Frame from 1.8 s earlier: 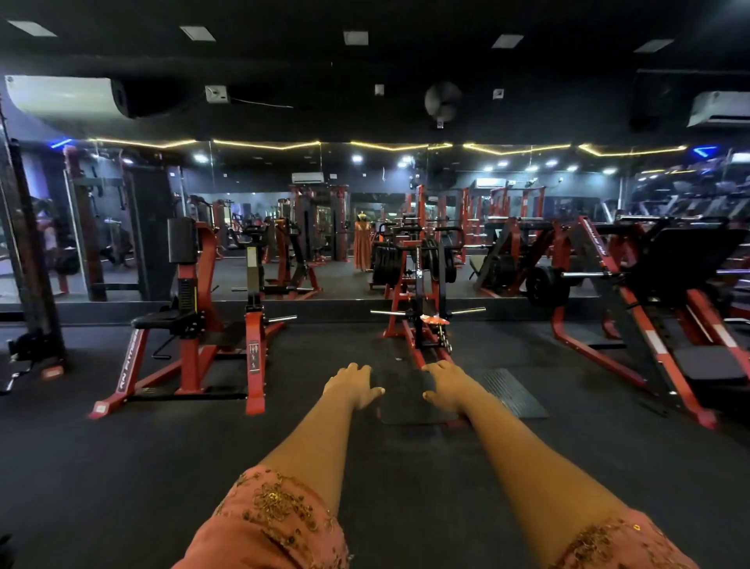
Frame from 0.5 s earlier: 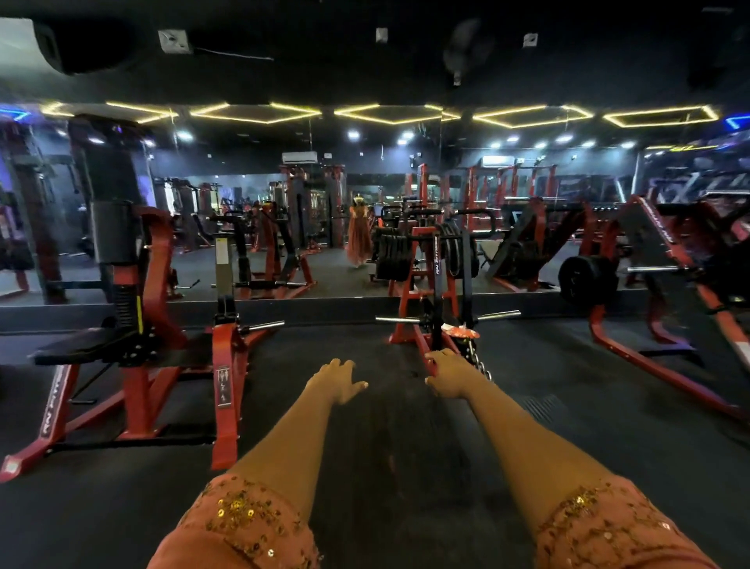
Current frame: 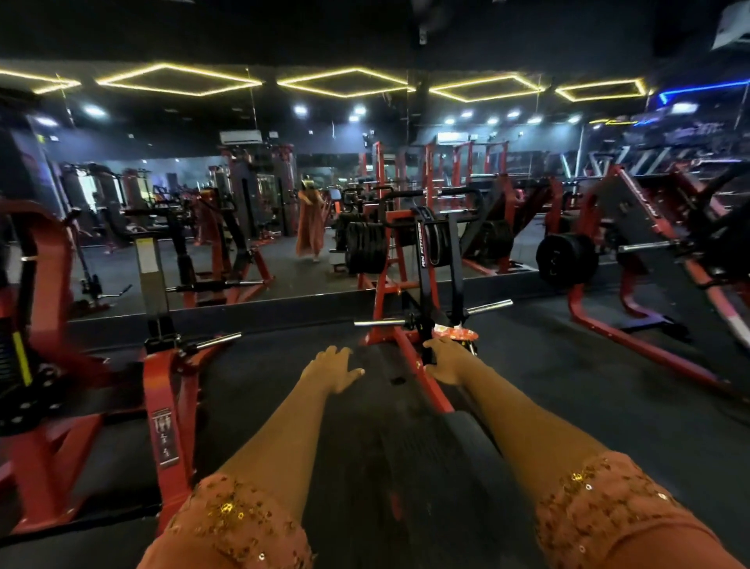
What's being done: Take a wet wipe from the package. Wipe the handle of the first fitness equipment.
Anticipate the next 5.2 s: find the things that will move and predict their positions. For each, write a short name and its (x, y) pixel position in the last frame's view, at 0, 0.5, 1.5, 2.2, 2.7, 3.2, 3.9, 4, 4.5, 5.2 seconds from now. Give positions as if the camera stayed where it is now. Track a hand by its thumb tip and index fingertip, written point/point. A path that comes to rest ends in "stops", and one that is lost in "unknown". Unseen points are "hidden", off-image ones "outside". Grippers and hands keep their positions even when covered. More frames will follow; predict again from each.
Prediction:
orange and white wet wipe package: (456, 333) (456, 333) (456, 333) (453, 327) (453, 334) (454, 325) (439, 282) (432, 274) (419, 268) hidden
white wet wipe: hidden hidden hidden (455, 316) (456, 316) (457, 315) (433, 286) (423, 279) (404, 242) (406, 225)
left hand: (362, 370)/(347, 349) (354, 306)/(348, 298) (407, 294)/(409, 290) (448, 328)/(451, 321) (449, 334)/(452, 325) (452, 332)/(456, 324) (424, 292)/(427, 290) (412, 280)/(415, 278) (371, 231)/(368, 228) (387, 221)/(388, 223)
right hand: (425, 366)/(426, 339) (391, 303)/(396, 292) (436, 296)/(443, 293) (458, 316)/(460, 315) (455, 325)/(456, 325) (461, 315)/(461, 313) (431, 283)/(434, 285) (421, 275)/(424, 277) (402, 240)/(405, 240) (406, 223)/(410, 221)

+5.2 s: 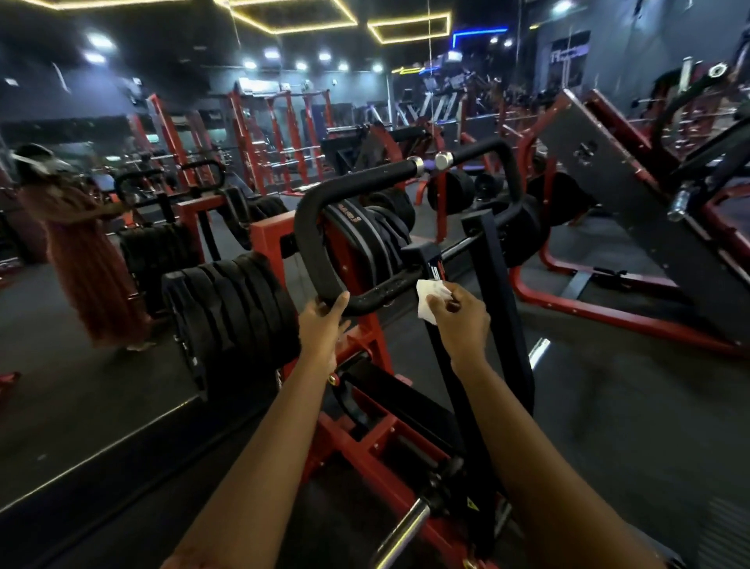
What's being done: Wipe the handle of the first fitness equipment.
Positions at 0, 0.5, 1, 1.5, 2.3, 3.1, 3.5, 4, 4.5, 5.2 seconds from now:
white wet wipe: (431, 299) (416, 276) (410, 271) (390, 272) (414, 286) (389, 287) (375, 288) (381, 283) (381, 284) (374, 290)
right hand: (437, 294)/(442, 280) (426, 274)/(419, 266) (414, 277)/(406, 269) (399, 275)/(392, 273) (414, 298)/(419, 283) unknown

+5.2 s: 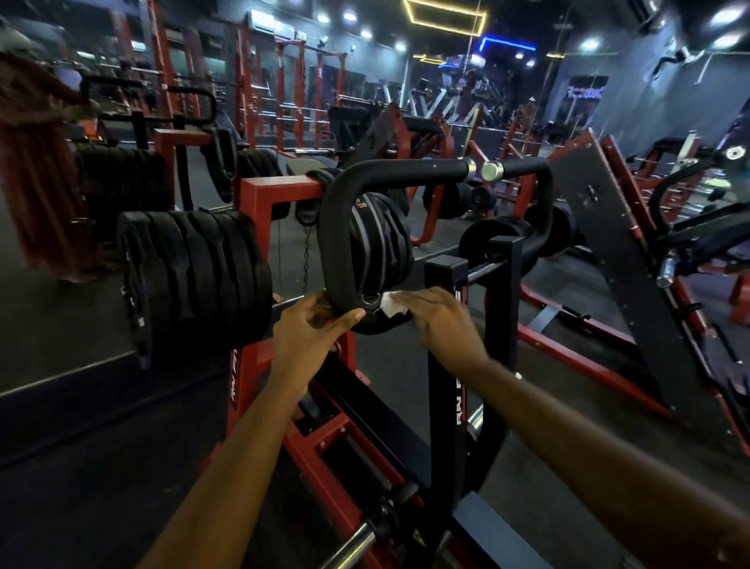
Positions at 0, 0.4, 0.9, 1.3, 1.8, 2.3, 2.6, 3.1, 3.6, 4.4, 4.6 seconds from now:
white wet wipe: (393, 305) (352, 306) (333, 294) (326, 280) (326, 257) (347, 287) (347, 225) (339, 220) (306, 244) (384, 161) (318, 200)
left hand: (362, 310)/(347, 294) (316, 314)/(335, 311) (327, 330)/(344, 300) (368, 313)/(326, 295) (370, 315)/(324, 296) (365, 317)/(330, 295) (373, 317)/(336, 294) (377, 314)/(341, 289) (378, 314)/(341, 291) (348, 230)/(344, 215) (342, 230)/(340, 221)
right hand: (412, 309)/(392, 294) (370, 311)/(353, 296) (353, 282)/(326, 280) (353, 269)/(327, 265) (352, 255)/(325, 254) (363, 293)/(354, 271) (347, 235)/(342, 215) (338, 239)/(325, 222) (332, 246)/(317, 242) (393, 189)/(397, 153) (342, 231)/(330, 198)

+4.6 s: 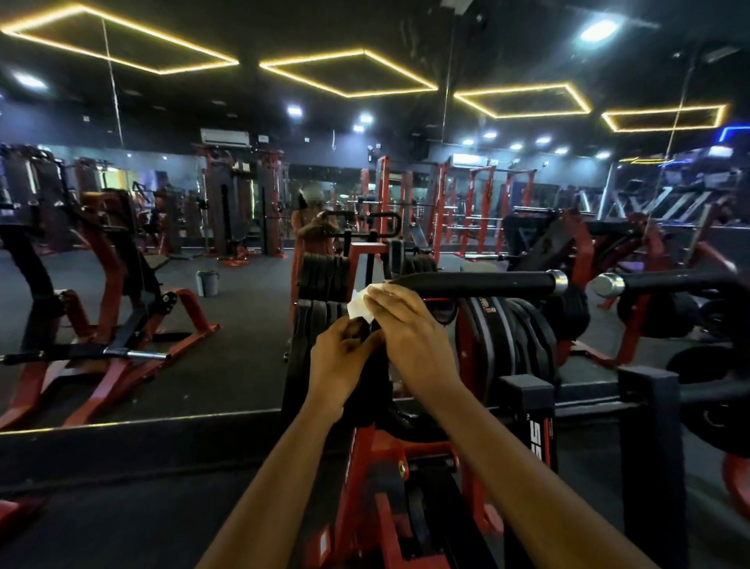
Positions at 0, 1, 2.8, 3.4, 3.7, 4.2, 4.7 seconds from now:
white wet wipe: (362, 304) (461, 265) (490, 304) (454, 231) (406, 268) (435, 268) (468, 267)
left hand: (381, 330)/(377, 323) (404, 295)/(404, 265) (402, 296)/(400, 265) (402, 295)/(402, 269) (401, 296)/(402, 267) (414, 290)/(415, 259) (453, 299)/(459, 267)
right hand: (382, 331)/(371, 303) (460, 296)/(470, 266) (485, 310)/(500, 305) (472, 243)/(461, 214) (430, 272)/(410, 264) (458, 267)/(439, 268) (490, 282)/(468, 282)

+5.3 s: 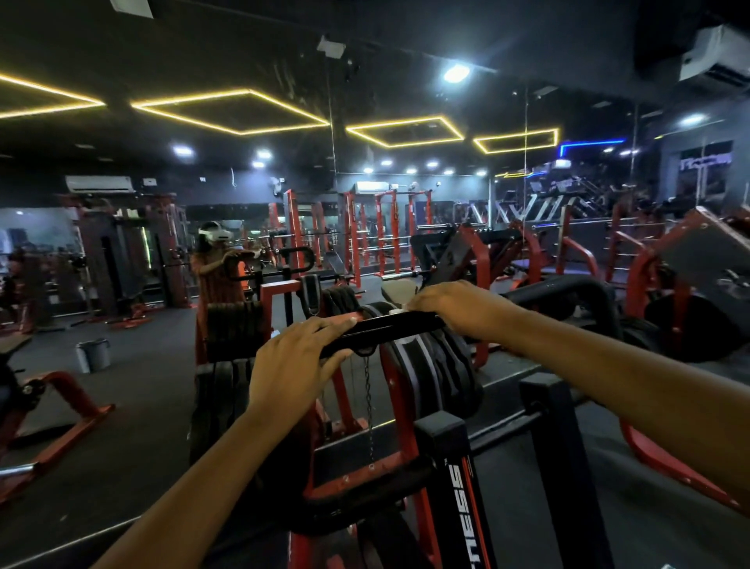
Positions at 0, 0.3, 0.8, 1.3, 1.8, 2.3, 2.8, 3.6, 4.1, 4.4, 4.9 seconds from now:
white wet wipe: (398, 311) (436, 302) (442, 300) (379, 321) (401, 344) (293, 375) (249, 389) (297, 475) (401, 454) (334, 492) (359, 527)
left hand: (350, 343)/(350, 308) (350, 344)/(350, 309) (351, 344)/(352, 309) (325, 359)/(327, 316) (293, 375)/(293, 329) (268, 388)/(275, 351) (235, 426)/(260, 414) (286, 490)/(279, 453) (293, 517)/(236, 447) stops
right hand: (436, 313)/(407, 307) (463, 312)/(446, 292) (471, 327)/(463, 305) (376, 351)/(378, 339) (397, 367)/(404, 345) (297, 421)/(284, 391) (258, 446)/(256, 415) (316, 529)/(311, 483) (428, 491)/(418, 449) (348, 533)/(350, 488) (340, 555)/(358, 528)

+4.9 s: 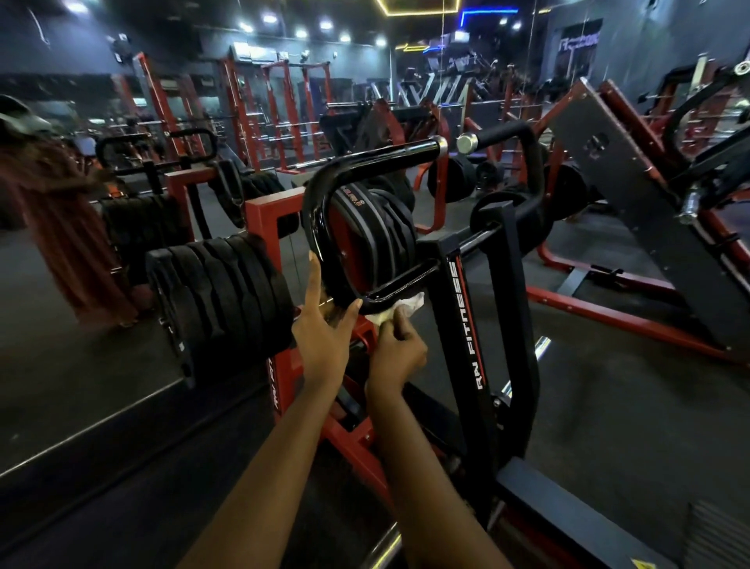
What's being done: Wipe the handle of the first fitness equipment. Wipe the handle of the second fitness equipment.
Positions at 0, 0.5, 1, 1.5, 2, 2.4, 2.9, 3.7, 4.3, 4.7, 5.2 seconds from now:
white wet wipe: (396, 309) (415, 299) (433, 443) outside hidden hidden hidden hidden outside outside outside
left hand: (361, 299)/(309, 255) (359, 302)/(312, 258) (349, 495)/(340, 449) outside unknown
right hand: (387, 326)/(394, 311) (402, 311)/(406, 301) (443, 463)/(441, 435) outside unknown

